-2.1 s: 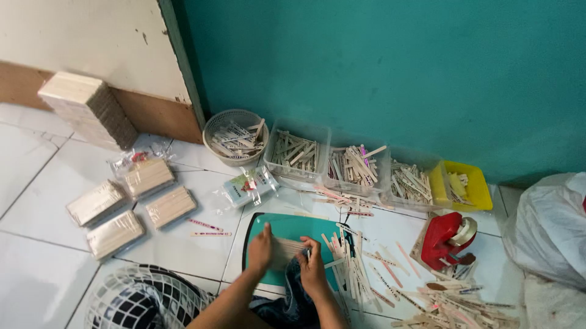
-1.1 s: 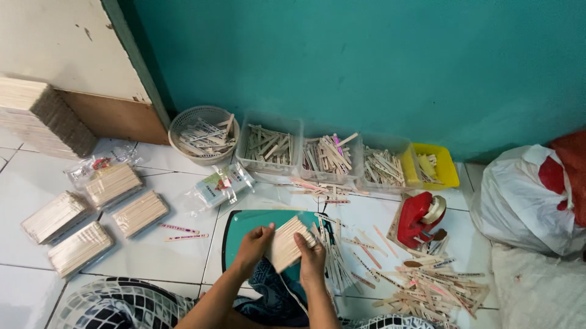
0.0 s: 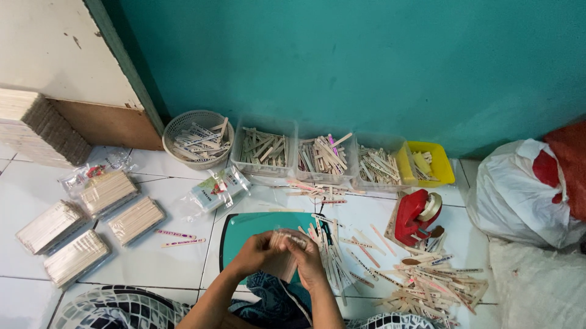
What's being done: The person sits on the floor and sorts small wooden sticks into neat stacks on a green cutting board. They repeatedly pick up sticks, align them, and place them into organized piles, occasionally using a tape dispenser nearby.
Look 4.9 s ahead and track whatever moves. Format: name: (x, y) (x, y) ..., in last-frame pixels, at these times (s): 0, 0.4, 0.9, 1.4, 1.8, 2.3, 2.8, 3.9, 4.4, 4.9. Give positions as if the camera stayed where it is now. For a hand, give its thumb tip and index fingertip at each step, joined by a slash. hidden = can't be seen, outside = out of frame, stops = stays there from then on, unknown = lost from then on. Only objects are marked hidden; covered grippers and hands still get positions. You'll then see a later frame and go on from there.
bundle of wooden sticks in a clear plastic bag: (282, 254) (273, 245) (275, 246) (262, 242) (267, 244) (259, 234) (284, 242) (287, 252) (290, 250) (264, 221)
dark blue patterned cloth: (273, 297) (273, 297) (273, 297) (273, 297) (273, 297) (268, 291) (280, 286) (282, 275) (286, 260) (273, 260)
left hand: (283, 245)/(286, 244) (270, 231)/(272, 233) (265, 225)/(268, 232) (251, 226)/(251, 234) (259, 223)/(260, 232) (256, 221)/(256, 220) (287, 240)/(284, 238) (298, 251)/(284, 255) (295, 249)/(284, 253) (268, 217)/(261, 211)
right hand: (286, 239)/(282, 231) (281, 251)/(279, 241) (282, 250)/(280, 239) (258, 261)/(265, 248) (263, 264)/(269, 244) (265, 274)/(267, 268) (288, 249)/(291, 244) (289, 248)/(293, 243) (291, 248)/(295, 243) (283, 244)/(291, 237)

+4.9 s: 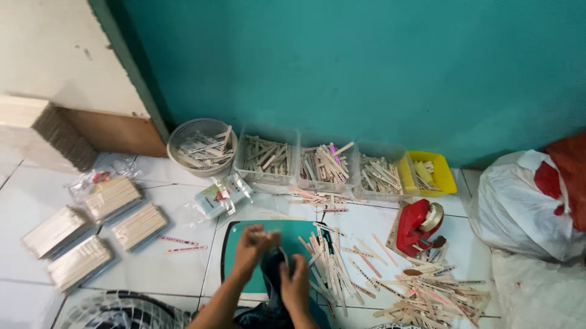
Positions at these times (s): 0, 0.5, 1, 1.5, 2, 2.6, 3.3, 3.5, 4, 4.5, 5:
bundle of wooden sticks in a clear plastic bag: (266, 239) (266, 244) (272, 247) (280, 261) (281, 265) (280, 264) (285, 262) (287, 255) (290, 252) (294, 250) (286, 258)
dark blue patterned cloth: (274, 285) (269, 320) stops
single wooden stick: hidden (274, 282) (303, 256) hidden hidden hidden hidden (302, 275) stops
left hand: (270, 236)/(263, 229) (257, 222)/(261, 225) (269, 230)/(272, 226) (285, 243)/(284, 243) (285, 243)/(283, 245) (270, 232)/(273, 241) (278, 236)/(282, 238) (286, 246)/(280, 238) (294, 252)/(289, 247) (297, 252)/(293, 247) (279, 240)/(273, 233)
right hand: (284, 263)/(293, 255) (278, 277)/(281, 280) (302, 264)/(302, 267) (282, 256)/(283, 253) (284, 258)/(285, 252) (284, 254)/(284, 245) (289, 253)/(289, 246) (298, 246)/(308, 232) (294, 248)/(295, 248) (314, 244)/(311, 245) (302, 247)/(307, 240)

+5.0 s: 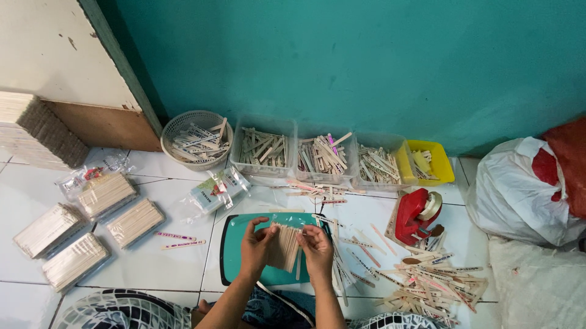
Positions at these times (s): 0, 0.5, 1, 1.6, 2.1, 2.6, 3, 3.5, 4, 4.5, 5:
bundle of wooden sticks in a clear plastic bag: (283, 247) (287, 236) (288, 234) (290, 242) (289, 250) (284, 254) (288, 251) (290, 255) (289, 248) (258, 232) (250, 224)
dark blue patterned cloth: (271, 309) (271, 309) (271, 309) (271, 309) (271, 309) (271, 309) (271, 309) (271, 309) (271, 309) (271, 309) (261, 294)
left hand: (275, 229)/(269, 222) (276, 232)/(277, 229) (277, 234)/(277, 232) (288, 242)/(288, 233) (278, 231)/(278, 221) (269, 230)/(273, 238) (283, 239)/(283, 236) (289, 243)/(284, 243) (286, 236)/(285, 232) (260, 223)/(257, 216) (255, 217)/(248, 213)
right hand: (298, 235)/(303, 228) (299, 235)/(299, 232) (299, 235)/(299, 223) (302, 233)/(299, 230) (292, 244)/(293, 235) (285, 249)/(286, 243) (293, 243)/(292, 235) (302, 239)/(299, 233) (300, 238)/(297, 235) (263, 259)/(265, 247) (262, 268)/(262, 271)

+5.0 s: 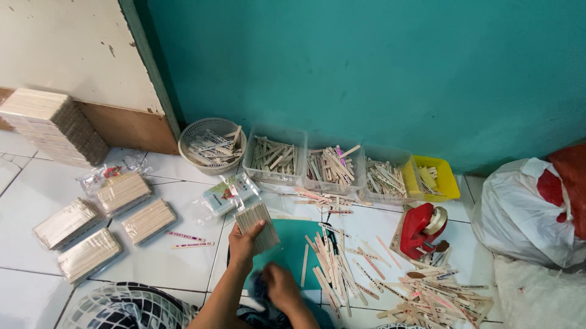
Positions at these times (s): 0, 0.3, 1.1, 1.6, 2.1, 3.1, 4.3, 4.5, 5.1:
bundle of wooden sticks in a clear plastic bag: (257, 228) (260, 233) (278, 257) (289, 260) (291, 259) (281, 250) (284, 260) stops
dark blue patterned cloth: (266, 297) (284, 293) (279, 307) stops
left hand: (263, 222)/(256, 218) (265, 223)/(261, 219) (287, 258)/(288, 250) (293, 257)/(298, 263) (292, 258)/(300, 261) (286, 247)/(287, 244) (291, 246)/(288, 250) (295, 253)/(291, 255) (289, 251)/(287, 255)
right hand: (267, 273)/(266, 276) (290, 258)/(291, 255) (272, 284)/(305, 230) (280, 274)/(316, 231) (278, 273)/(312, 230) (293, 260)/(284, 246) (304, 250)/(303, 249) (299, 254)/(302, 247) (299, 256)/(302, 258)

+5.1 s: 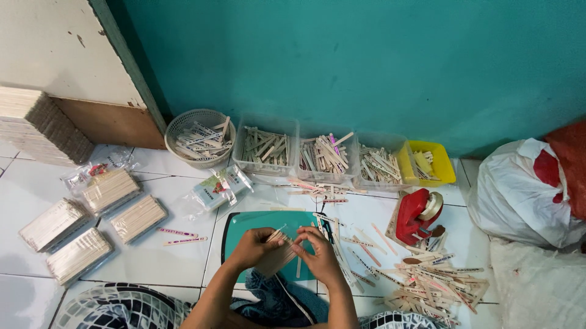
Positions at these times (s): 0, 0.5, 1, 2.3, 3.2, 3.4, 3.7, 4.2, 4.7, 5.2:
bundle of wooden sticks in a clear plastic bag: (277, 253) (284, 259) (282, 254) (266, 237) (289, 244) (291, 246) (291, 246) (289, 249) (288, 251) (281, 233)
dark blue patterned cloth: (273, 299) (273, 299) (273, 299) (265, 291) (283, 278) (282, 279) (284, 279) (280, 282) (282, 271) (279, 272)
left hand: (283, 241)/(281, 245) (288, 240)/(284, 245) (286, 237)/(285, 242) (272, 226)/(268, 229) (286, 241)/(296, 240) (288, 243)/(300, 244) (286, 246)/(298, 245) (297, 247)/(289, 250) (298, 250)/(287, 252) (285, 233)/(279, 224)
right hand: (293, 246)/(296, 247) (294, 247)/(298, 238) (295, 247)/(297, 237) (266, 281)/(269, 278) (301, 248)/(295, 242) (300, 247)/(301, 243) (298, 244)/(313, 236) (295, 246)/(292, 250) (295, 248)/(294, 255) (290, 243)/(300, 236)

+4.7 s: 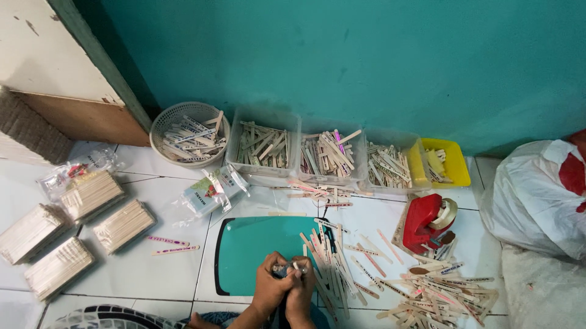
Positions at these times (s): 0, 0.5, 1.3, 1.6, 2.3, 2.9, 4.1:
bundle of wooden sticks in a clear plastic bag: (287, 271) (279, 250) (276, 261) (280, 267) (283, 261) (284, 255) (285, 248)
dark blue patterned cloth: (280, 303) (276, 304) (264, 328) stops
left hand: (298, 271)/(285, 272) (283, 251)/(277, 239) (268, 235)/(263, 241) (276, 244)/(269, 243) (277, 245)/(272, 223) (283, 254)/(274, 249) (276, 247)/(273, 245)
right hand: (294, 268)/(294, 273) (290, 262)/(300, 252) (293, 254)/(295, 235) (284, 255)/(290, 259) (292, 250)/(291, 239) (290, 258)/(291, 252) (297, 252)/(299, 241)

